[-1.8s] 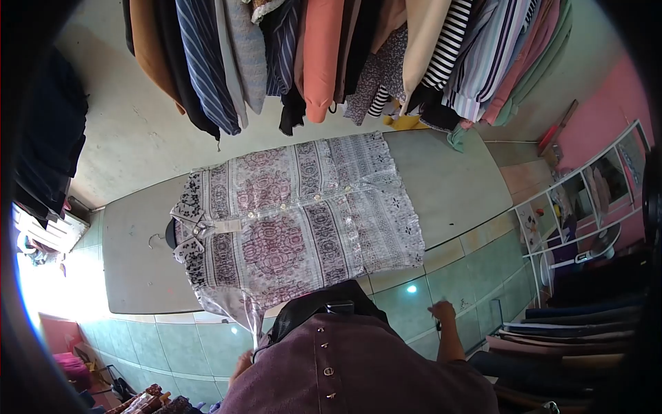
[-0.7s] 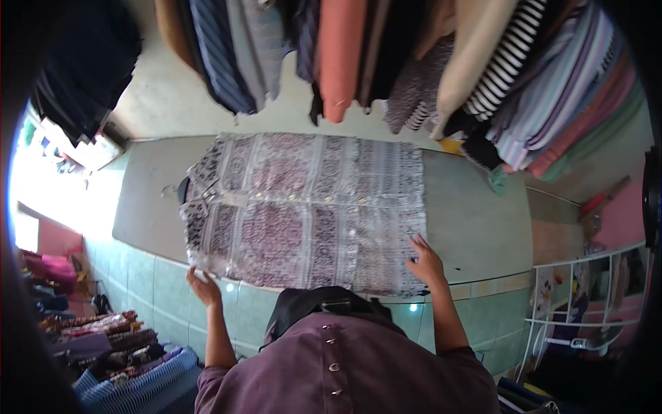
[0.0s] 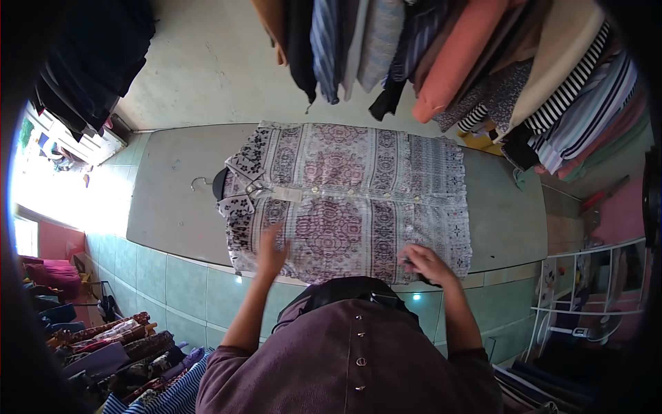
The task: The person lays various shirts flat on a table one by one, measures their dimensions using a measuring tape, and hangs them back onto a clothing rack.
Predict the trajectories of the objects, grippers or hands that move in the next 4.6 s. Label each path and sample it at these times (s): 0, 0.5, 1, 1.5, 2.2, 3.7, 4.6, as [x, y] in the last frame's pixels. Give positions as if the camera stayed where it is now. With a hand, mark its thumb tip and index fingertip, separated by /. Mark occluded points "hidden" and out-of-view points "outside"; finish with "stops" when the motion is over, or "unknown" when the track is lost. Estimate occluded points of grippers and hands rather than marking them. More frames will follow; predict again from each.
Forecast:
white and pink patterned shirt on hanger: [343, 202] [343, 202] [343, 202] [343, 202] [343, 202] [291, 214] [329, 232]
retractable measuring tape with black strap: [409, 261] [329, 247] [363, 243] [478, 238] [482, 240] [584, 186] [487, 211]
left hand: [288, 241]/[281, 224] [272, 240]/[274, 239] [228, 224]/[226, 225] [225, 223]/[214, 222] [222, 222]/[210, 222] [198, 255]/[190, 255] [278, 211]/[265, 203]
right hand: [407, 251]/[400, 257] [318, 250]/[321, 245] [353, 245]/[358, 241] [469, 238]/[473, 236] [472, 241]/[477, 239] [581, 178]/[585, 183] [473, 278]/[469, 238]

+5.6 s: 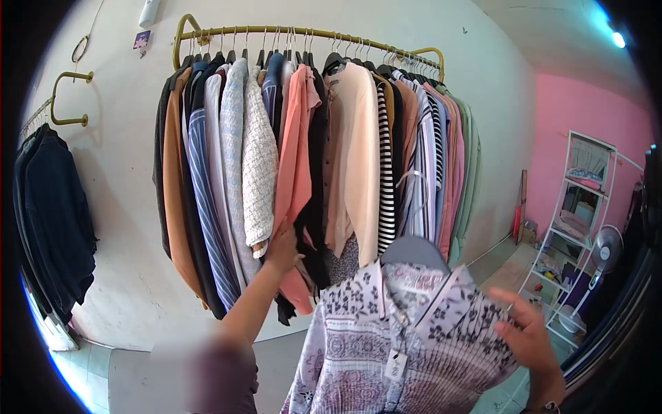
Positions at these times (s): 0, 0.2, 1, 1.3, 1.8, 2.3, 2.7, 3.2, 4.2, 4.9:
white and pink patterned shirt on hanger: [403, 347] [404, 303] [353, 167] [341, 169] [348, 240] stops
black long-sleeved top on hanger: [313, 197] [313, 197] [313, 197] [313, 197] [313, 197] [324, 133] [332, 148] [383, 207] outside outside
left hand: [300, 257]/[292, 233] [282, 254]/[272, 231] [299, 337]/[296, 327] [280, 334]/[276, 324] [278, 342]/[272, 334] [281, 350]/[272, 343] [283, 366]/[274, 361] [288, 399]/[283, 399] [306, 405]/[304, 401] outside
right hand: [500, 321]/[494, 295] [496, 233]/[483, 210] [350, 71]/[351, 65] [322, 69]/[323, 63] [303, 76]/[308, 71] [315, 72]/[324, 75] [332, 92]/[340, 95] [428, 203]/[433, 200] unknown

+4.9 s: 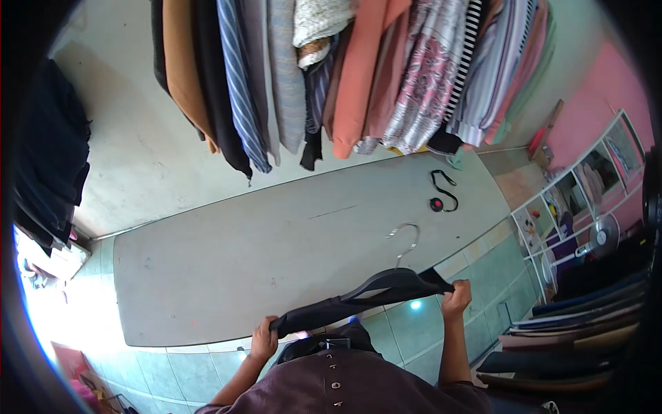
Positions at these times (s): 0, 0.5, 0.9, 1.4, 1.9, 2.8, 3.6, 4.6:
black long-sleeved top on hanger: [357, 303] [326, 288] [317, 275] [299, 265] [302, 262] [307, 260] [308, 263] [307, 254]
left hand: [272, 328]/[275, 320] [252, 336]/[256, 333] [223, 339]/[223, 335] [270, 266]/[254, 242] [274, 265]/[254, 239] [245, 241]/[232, 225] [248, 333]/[241, 330] [276, 298]/[249, 281]
right hand: [447, 286]/[453, 283] [373, 232]/[383, 227] [366, 203]/[373, 199] [322, 196]/[333, 184] [394, 257]/[397, 253] [342, 208]/[350, 188] [406, 280]/[409, 276] [365, 257]/[373, 237]

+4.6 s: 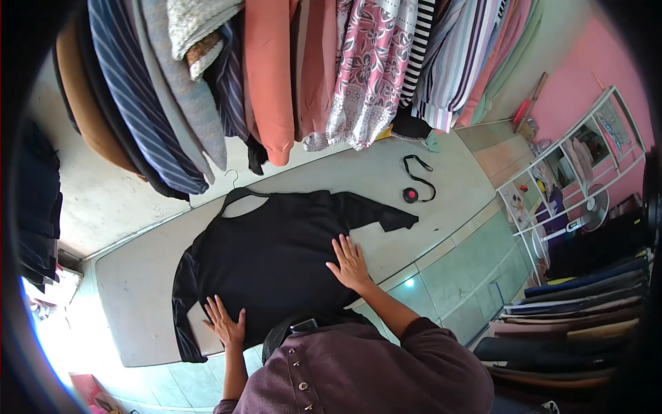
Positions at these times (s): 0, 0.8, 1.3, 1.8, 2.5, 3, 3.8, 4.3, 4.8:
retractable measuring tape with black strap: [411, 195] [414, 201] [391, 218] [385, 221] [281, 258] [311, 227] [334, 194] [367, 211] [510, 296]
left hand: [243, 311]/[214, 297] [240, 310]/[215, 296] [206, 280]/[196, 269] [198, 279]/[182, 265] [276, 265]/[277, 265] [185, 259]/[184, 262] [186, 259]/[184, 264] [182, 259]/[183, 263] [224, 241]/[205, 233]
right hand: [329, 263]/[336, 241] [410, 201]/[418, 195] [388, 206]/[390, 205] [389, 206]/[381, 211] [270, 261]/[271, 253] [306, 230]/[309, 228] [335, 195]/[337, 194] [358, 214]/[387, 185] [518, 285]/[517, 282]

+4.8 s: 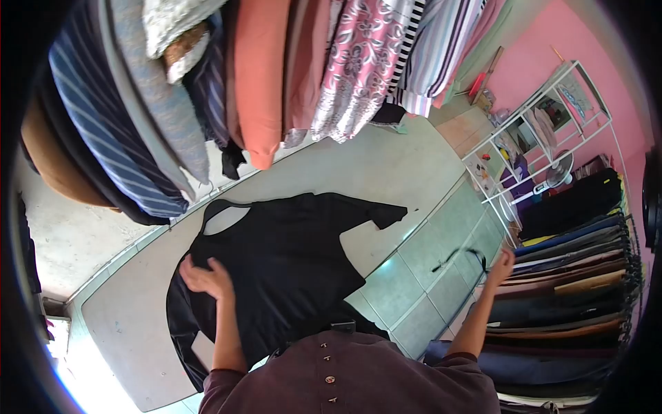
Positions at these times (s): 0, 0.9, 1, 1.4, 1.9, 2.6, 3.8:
retractable measuring tape with black strap: [499, 264] [441, 199] [435, 203] [428, 201] [318, 211] [315, 188] [350, 246]
left hand: [210, 260]/[189, 256] [320, 228]/[301, 200] [320, 227]/[300, 199] [310, 210]/[282, 192] [304, 218]/[303, 218] [246, 208]/[242, 211] [299, 194]/[298, 195]
right hand: [505, 253]/[502, 250] [437, 197]/[440, 192] [431, 201]/[432, 192] [421, 198]/[428, 196] [309, 213]/[315, 207] [309, 191]/[313, 189] [345, 249]/[342, 239]

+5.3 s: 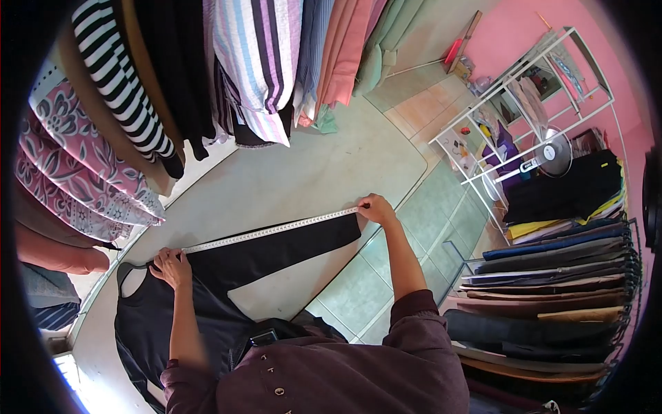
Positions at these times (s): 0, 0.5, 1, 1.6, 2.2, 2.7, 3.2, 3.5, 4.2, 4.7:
retractable measuring tape with black strap: [365, 207] [364, 206] [323, 267] [272, 303] [288, 275] [294, 285] [297, 288] [299, 287] [326, 256] [258, 294]
black long-sleeved top on hanger: [197, 316] [197, 316] [180, 312] [169, 324] [168, 322] [168, 322] [168, 322] [168, 322] [171, 337] [189, 322]
left hand: [182, 255]/[179, 254] [184, 249]/[181, 249] [241, 241]/[226, 236] [240, 284]/[238, 268] [279, 279]/[280, 276] [262, 250]/[260, 249] [264, 250]/[262, 249] [264, 250]/[262, 249] [183, 322]/[177, 314] [152, 356]/[130, 352]
right hand: [358, 209]/[361, 207] [354, 210]/[358, 205] [305, 274]/[317, 239] [263, 318]/[256, 296] [282, 277]/[282, 264] [288, 286]/[285, 273] [291, 289]/[290, 275] [292, 290]/[291, 277] [318, 254]/[312, 237] [251, 297]/[240, 273]

